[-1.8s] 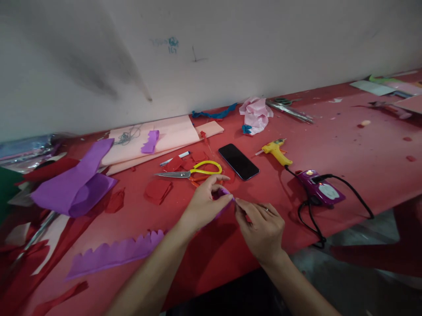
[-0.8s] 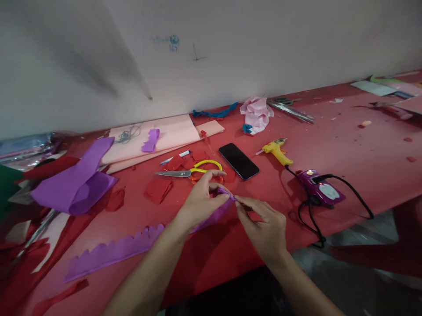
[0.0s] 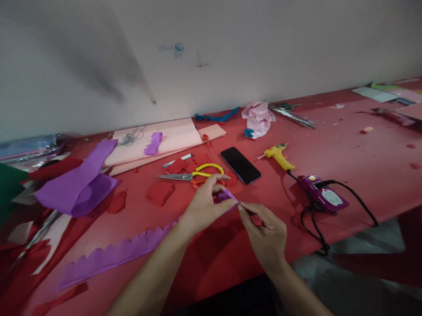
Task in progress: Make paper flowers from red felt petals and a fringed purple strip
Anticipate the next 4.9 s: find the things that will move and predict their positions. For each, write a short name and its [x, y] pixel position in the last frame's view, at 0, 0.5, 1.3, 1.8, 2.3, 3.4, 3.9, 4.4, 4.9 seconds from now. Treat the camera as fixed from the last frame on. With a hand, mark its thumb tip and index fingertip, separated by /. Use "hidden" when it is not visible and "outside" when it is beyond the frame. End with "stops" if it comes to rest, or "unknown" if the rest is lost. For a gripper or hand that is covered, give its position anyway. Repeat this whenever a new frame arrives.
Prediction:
left hand: [235, 201]/[231, 181] [232, 202]/[231, 181] [231, 208]/[233, 181] [232, 203]/[229, 181] [230, 204]/[230, 180] [208, 179]/[209, 182] [217, 185]/[214, 198] [234, 200]/[232, 205] [236, 209]/[236, 203]

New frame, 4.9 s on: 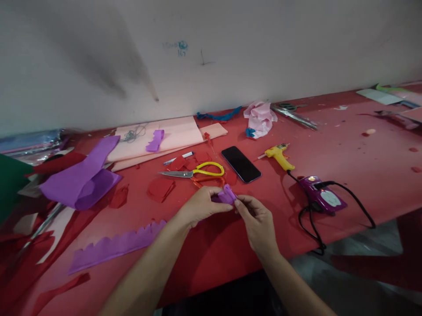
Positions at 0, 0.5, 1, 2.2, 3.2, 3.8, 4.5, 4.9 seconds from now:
long fringed purple strip: [150, 234] [152, 233] [152, 232] [148, 235] [141, 241] [163, 253] [144, 258] [146, 252]
left hand: [235, 207]/[235, 201] [235, 202]/[234, 204] [235, 208]/[230, 209] [232, 206]/[234, 204] [216, 222]/[217, 208] [142, 269]/[144, 261] [235, 213]/[230, 184] [233, 206]/[226, 196]

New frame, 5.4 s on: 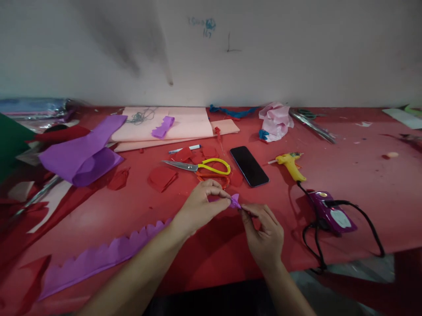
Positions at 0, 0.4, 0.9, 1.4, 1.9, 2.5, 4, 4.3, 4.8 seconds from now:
long fringed purple strip: [140, 240] [140, 240] [140, 241] [139, 241] [139, 240] [136, 244] [136, 256] [139, 254] [139, 254]
left hand: [231, 200]/[233, 202] [231, 200]/[234, 202] [233, 203]/[234, 204] [232, 199]/[232, 202] [234, 196]/[234, 200] [237, 215]/[238, 206] [204, 244]/[210, 225] [213, 263]/[210, 237] [207, 252]/[213, 241]
right hand: [244, 211]/[240, 210] [244, 211]/[243, 210] [244, 211]/[241, 209] [243, 211]/[243, 212] [243, 212]/[241, 213] [242, 213]/[240, 212] [246, 217]/[239, 211] [297, 185]/[291, 181] unknown

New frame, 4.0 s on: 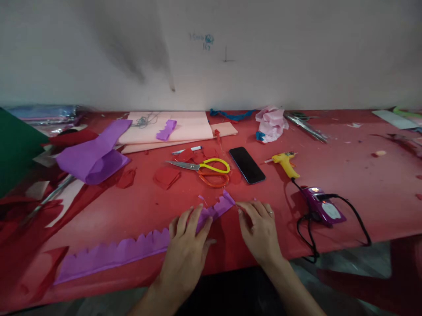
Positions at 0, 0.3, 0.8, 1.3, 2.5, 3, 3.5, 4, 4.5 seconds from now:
yellow and red hot glue gun: [283, 161] [283, 161] hidden hidden [258, 213] [262, 209] [293, 179] [275, 169] [277, 170]
left hand: [208, 234]/[213, 218] [217, 251]/[213, 228] [211, 240]/[216, 231] [213, 234]/[215, 220] [215, 233]/[218, 221] [214, 232]/[218, 220] [214, 232]/[218, 222] [213, 231]/[219, 222] [212, 237]/[217, 222]
right hand: [245, 210]/[239, 204] [292, 180]/[287, 177] unknown

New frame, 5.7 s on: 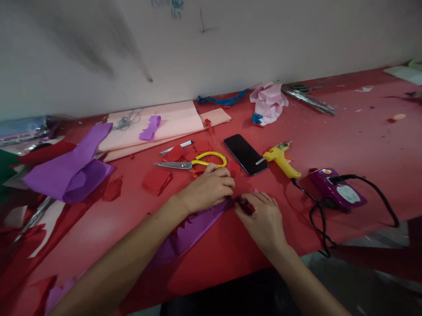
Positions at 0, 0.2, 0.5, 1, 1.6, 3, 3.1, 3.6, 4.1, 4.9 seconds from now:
long fringed purple strip: [168, 248] [167, 248] [167, 250] [168, 248] [162, 253] [151, 256] [151, 255] [157, 253] stops
left hand: [231, 196]/[230, 199] [231, 197]/[231, 200] [230, 197]/[229, 201] [228, 199]/[224, 202] [228, 198]/[227, 201] [228, 200]/[221, 203] [227, 201]/[223, 203] [223, 200]/[225, 204] [215, 208]/[220, 177] [219, 206]/[223, 192]
right hand: [239, 201]/[237, 204] [240, 202]/[236, 205] [241, 207]/[234, 204] [242, 208]/[234, 204] [237, 208]/[233, 206] [237, 208]/[231, 207] [235, 205]/[231, 208] [230, 207]/[229, 216] [230, 208]/[227, 211] [230, 209]/[227, 209]

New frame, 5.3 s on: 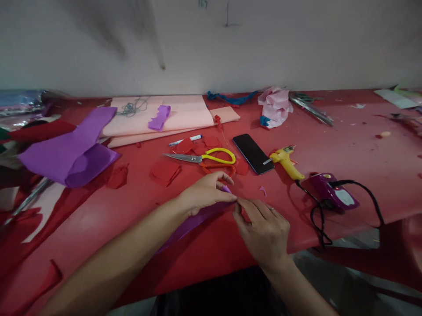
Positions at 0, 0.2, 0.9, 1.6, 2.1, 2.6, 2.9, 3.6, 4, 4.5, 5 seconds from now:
long fringed purple strip: [166, 243] [165, 243] [164, 244] [164, 244] [162, 244] [161, 244] [161, 244] [158, 244] [158, 245] stops
left hand: [236, 199]/[233, 186] [232, 199]/[233, 185] [234, 197]/[233, 183] [233, 199]/[238, 177] [228, 199]/[232, 179] [229, 197]/[231, 180] [230, 197]/[234, 179] [227, 195]/[231, 182] [224, 199]/[230, 182] [226, 203]/[234, 183] [225, 206]/[235, 185]
right hand: [241, 205]/[237, 202] [241, 204]/[238, 201] [236, 207]/[236, 212] [236, 201]/[237, 205] [237, 202]/[235, 204] [235, 206]/[231, 202] [234, 199]/[230, 205] [230, 200]/[228, 208] [232, 201]/[229, 208] [229, 206]/[231, 210] [234, 204]/[230, 202]

